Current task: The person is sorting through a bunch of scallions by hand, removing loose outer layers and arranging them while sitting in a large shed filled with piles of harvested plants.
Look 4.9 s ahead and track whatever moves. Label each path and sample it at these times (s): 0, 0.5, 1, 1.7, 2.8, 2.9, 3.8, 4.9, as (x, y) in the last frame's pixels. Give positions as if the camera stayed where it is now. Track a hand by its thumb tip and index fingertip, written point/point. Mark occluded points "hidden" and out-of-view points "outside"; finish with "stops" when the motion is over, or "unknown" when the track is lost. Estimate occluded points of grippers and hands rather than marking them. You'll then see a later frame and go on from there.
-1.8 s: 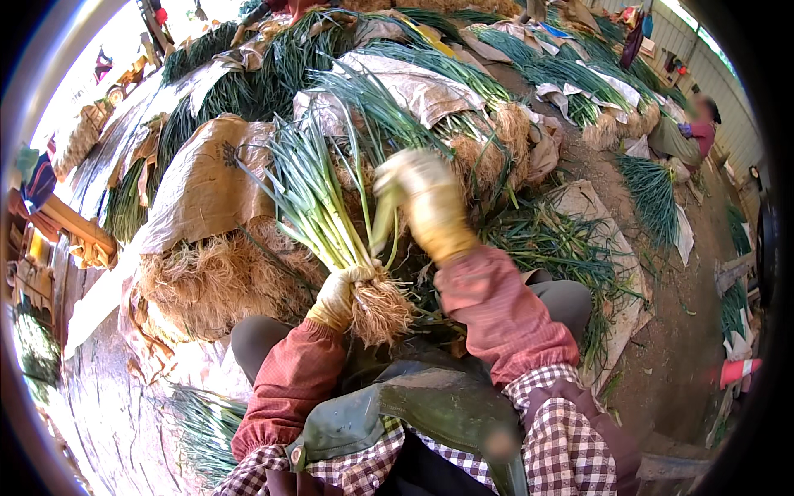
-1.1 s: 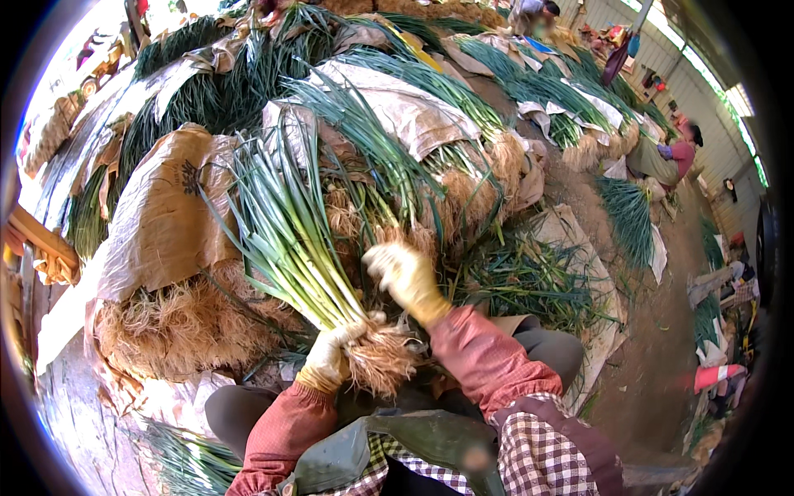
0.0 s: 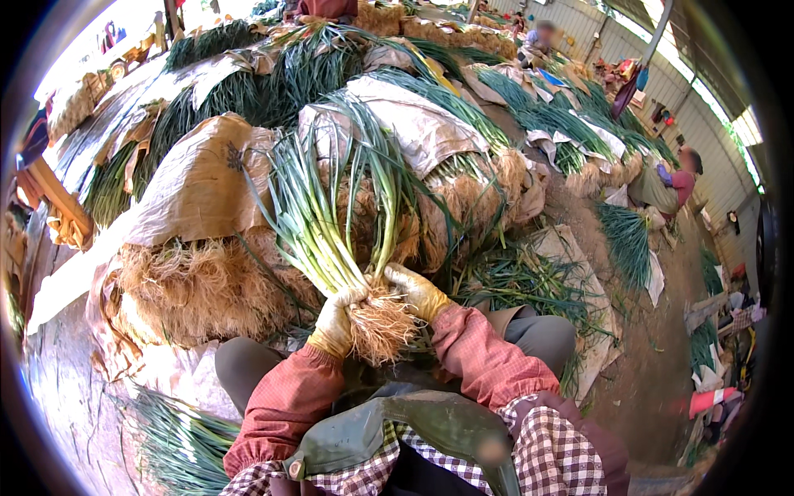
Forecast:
large bunch of scallions: (333, 246) (329, 248) (329, 245) (317, 239) (295, 248) (329, 226) (330, 252) (321, 251)
left hand: (362, 291)/(371, 279) (369, 297)/(375, 287) (366, 293)/(373, 284) (354, 294)/(372, 283) (348, 293)/(365, 285) (382, 272)/(396, 267) (364, 305)/(369, 298) (353, 299)/(362, 287)
right hand: (387, 268)/(375, 271) (386, 228)/(382, 231) (369, 275)/(372, 273) (348, 228)/(339, 229) (464, 88)/(458, 89) (576, 113)/(565, 112) (383, 273)/(379, 270) (456, 194)/(453, 199)

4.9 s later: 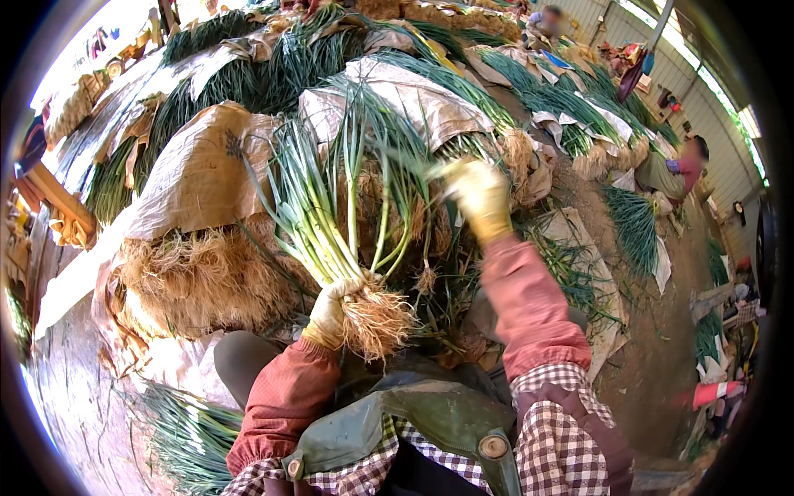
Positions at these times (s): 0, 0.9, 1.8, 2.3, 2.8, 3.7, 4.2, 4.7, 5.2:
large bunch of scallions: (329, 233) (339, 232) (333, 239) (341, 231) (413, 193) (433, 180) (435, 188) (110, 195) (130, 486)
left hand: (362, 283)/(371, 270) (358, 283)/(374, 271) (369, 288)/(380, 277) (374, 292)/(380, 280) (420, 272)/(435, 272) (338, 242)/(326, 226) (368, 249)/(369, 229) unknown
right hand: (469, 174)/(466, 180) (402, 301)/(396, 302) (404, 239)/(384, 250) (459, 270)/(456, 267) (479, 149)/(441, 131) (450, 146)/(446, 148) (508, 162)/(495, 158) (520, 222)/(516, 225) (488, 222)/(482, 224)

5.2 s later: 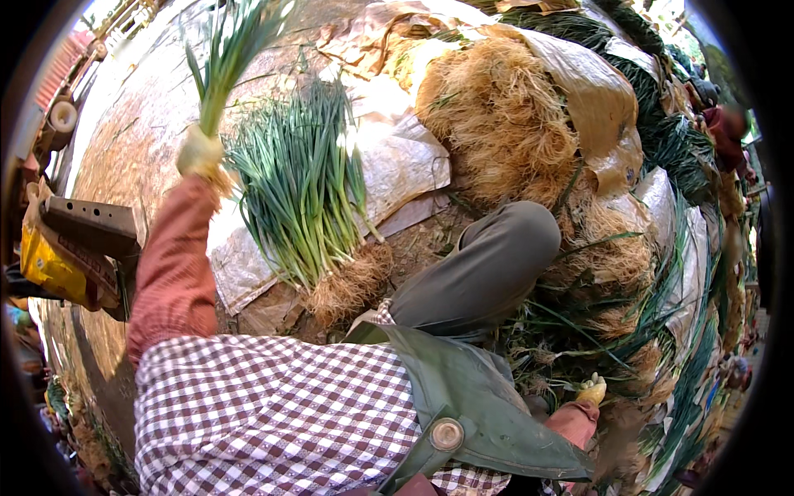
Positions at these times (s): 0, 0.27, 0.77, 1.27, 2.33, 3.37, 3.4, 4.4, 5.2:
large bunch of scallions: (221, 81) (306, 198) (324, 138) stops
small bunch of scallions: hidden hidden hidden hidden (589, 494) (634, 305) (636, 308) (684, 212) (654, 159)
large tan woven sack: (583, 99) (583, 99) (583, 99) (583, 99) (583, 99) (583, 99) (583, 99) (583, 99) (701, 191)
left hand: (217, 140)/(207, 135) (320, 266)/(300, 258) (295, 257)/(299, 244) (404, 124)/(411, 128) (617, 280)/(619, 278) (593, 311)/(593, 305) (592, 314)/(592, 309) (646, 217)/(645, 235) (627, 180)/(630, 185)
right hand: (602, 377)/(597, 372) (578, 358)/(576, 353) (513, 293)/(533, 274) (519, 433)/(521, 433) (611, 494)/(604, 490) (614, 294)/(603, 299) (613, 297)/(605, 302) (600, 318)/(601, 317) (714, 258)/(712, 262)

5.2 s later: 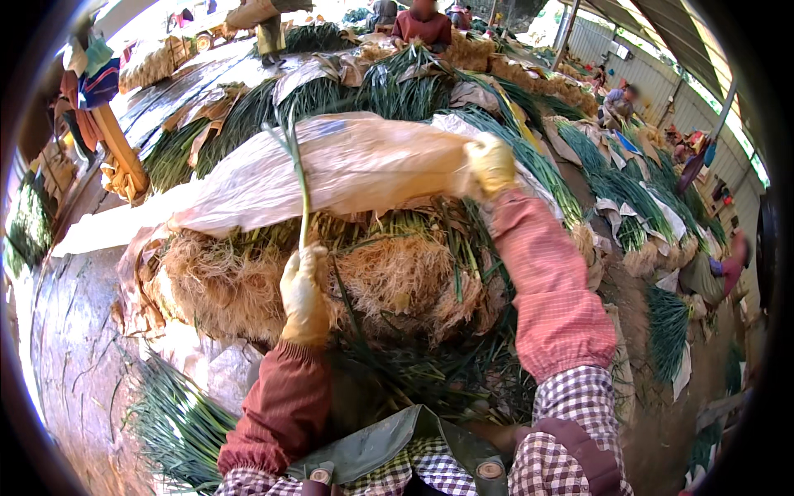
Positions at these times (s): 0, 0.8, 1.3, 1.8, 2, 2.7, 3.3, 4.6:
small bunch of scallions: (305, 198) (523, 273) (539, 292) (378, 238) (298, 207) (311, 202) (318, 207) (210, 220)
large tan woven sack: (354, 161) (601, 401) stops
white woven sack: (527, 180) (527, 180) (527, 180) (527, 180) (507, 183) (421, 182) (491, 174) (491, 174)
pale sack with red logo: (422, 183) (422, 183) (422, 183) (422, 183) (422, 183) (422, 183) (422, 183) (343, 194)
left hand: (304, 250)/(313, 245) (489, 300)/(490, 308) (488, 368)/(481, 363) (416, 309)/(426, 326) (342, 271)/(356, 285) (347, 274)/(358, 285) (371, 265)/(379, 271) (279, 268)/(292, 263)
right hand: (466, 143)/(470, 146) (544, 444)/(539, 449) (532, 287)/(514, 291) (441, 262)/(430, 255) (501, 232)/(500, 230) (439, 215)/(438, 218) (458, 236)/(463, 225) (339, 229)/(340, 241)

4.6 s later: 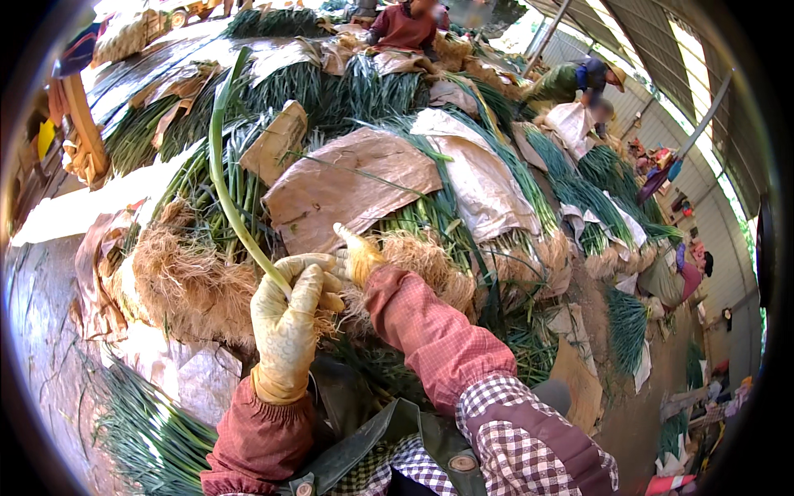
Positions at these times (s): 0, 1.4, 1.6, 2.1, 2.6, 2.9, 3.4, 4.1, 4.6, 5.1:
small bunch of scallions: (226, 205) (370, 279) (386, 268) (374, 275) (363, 283) (371, 282) (370, 282) (378, 278) (362, 280) (370, 302)
pale sack with red logo: (347, 186) (289, 153) stops
left hand: (315, 269)/(327, 264) (408, 326)/(413, 336) (408, 322)/(413, 333) (393, 318)/(397, 313) (389, 324)/(392, 326) (398, 321)/(408, 321) (397, 322)/(402, 325) (397, 339)/(393, 335) (385, 325)/(384, 327) (395, 345)/(391, 344)
right hand: (341, 223)/(337, 236) (440, 313)/(452, 283) (437, 307)/(434, 299) (399, 335)/(396, 331) (395, 319)/(386, 319) (454, 242)/(456, 233) (444, 321)/(434, 323) (386, 323)/(399, 301) (435, 331)/(427, 323) (386, 336)/(383, 340)

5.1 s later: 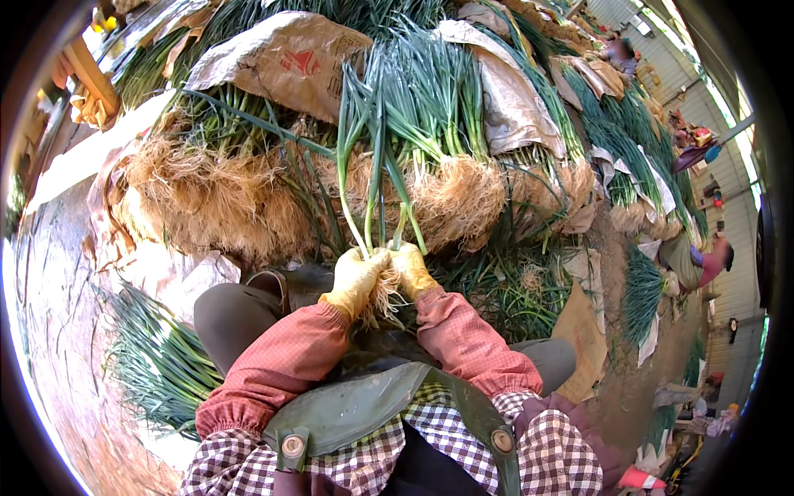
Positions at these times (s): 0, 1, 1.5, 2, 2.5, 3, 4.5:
small bunch of scallions: (362, 205) (354, 178) (351, 165) (378, 190) (392, 195) (393, 201) (358, 180)
left hand: (384, 251)/(381, 250) (381, 222)/(383, 229) (385, 212)/(391, 220) (397, 247)/(388, 238) (387, 240)/(407, 244) (402, 259)/(402, 256) (407, 223)/(409, 228)
right hand: (379, 243)/(376, 248) (359, 350)/(346, 345) (445, 154)/(447, 155) (392, 221)/(391, 224) (443, 227)/(429, 222) (409, 244)/(416, 244) (455, 167)/(456, 172)

